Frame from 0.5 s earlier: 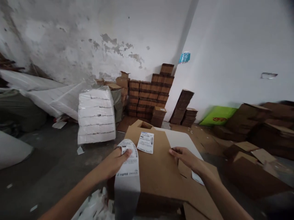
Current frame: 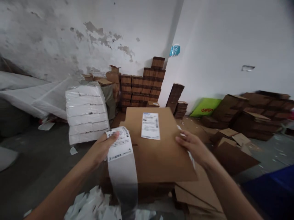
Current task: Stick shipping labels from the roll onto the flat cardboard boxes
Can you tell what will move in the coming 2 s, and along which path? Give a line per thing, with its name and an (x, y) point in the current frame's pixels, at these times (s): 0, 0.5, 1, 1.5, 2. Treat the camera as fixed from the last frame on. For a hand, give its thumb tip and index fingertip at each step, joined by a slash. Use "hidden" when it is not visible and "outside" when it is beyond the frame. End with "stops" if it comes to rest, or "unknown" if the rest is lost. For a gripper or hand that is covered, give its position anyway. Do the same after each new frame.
strip of shipping labels: (122, 160) (125, 171) (107, 148) (118, 165) (132, 169)
flat cardboard box: (154, 147) (190, 182) (190, 182) hidden hidden
flat cardboard box: hidden (148, 161) (148, 161) (172, 157) (195, 178)
white shipping label: hidden (142, 144) (139, 123) (164, 139) (189, 166)
left hand: (122, 133)/(126, 134) (140, 155)/(145, 151) (87, 142)/(90, 136) (119, 148)/(122, 145) (132, 156)/(135, 148)
right hand: (178, 137)/(174, 132) (159, 149)/(156, 140) (147, 118)/(146, 120) (183, 143)/(182, 146) (138, 148)/(135, 142)

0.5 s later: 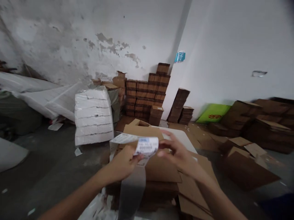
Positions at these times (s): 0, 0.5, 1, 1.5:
strip of shipping labels: (131, 171) (113, 149) (124, 166) (137, 170)
flat cardboard box: (156, 162) (156, 162) (176, 163) (199, 183)
white shipping label: (147, 147) (145, 126) (168, 144) (193, 171)
left hand: (145, 157)/(150, 153) (95, 142)/(98, 137) (125, 149)/(127, 147) (138, 157)/(140, 150)
right hand: (163, 152)/(160, 144) (152, 122)/(151, 124) (188, 150)/(187, 153) (143, 150)/(141, 145)

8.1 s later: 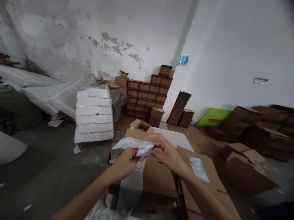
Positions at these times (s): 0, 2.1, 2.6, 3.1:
strip of shipping labels: (131, 166) (123, 163) (128, 167) (135, 174)
flat cardboard box: (155, 171) (155, 171) (175, 166) (189, 178)
white shipping label: (143, 149) (141, 145) (169, 143) (186, 164)
left hand: (144, 157)/(147, 153) (112, 144)/(114, 145) unknown
right hand: (153, 149)/(151, 138) (145, 139)/(148, 134) (190, 149)/(189, 148) (141, 153)/(141, 148)

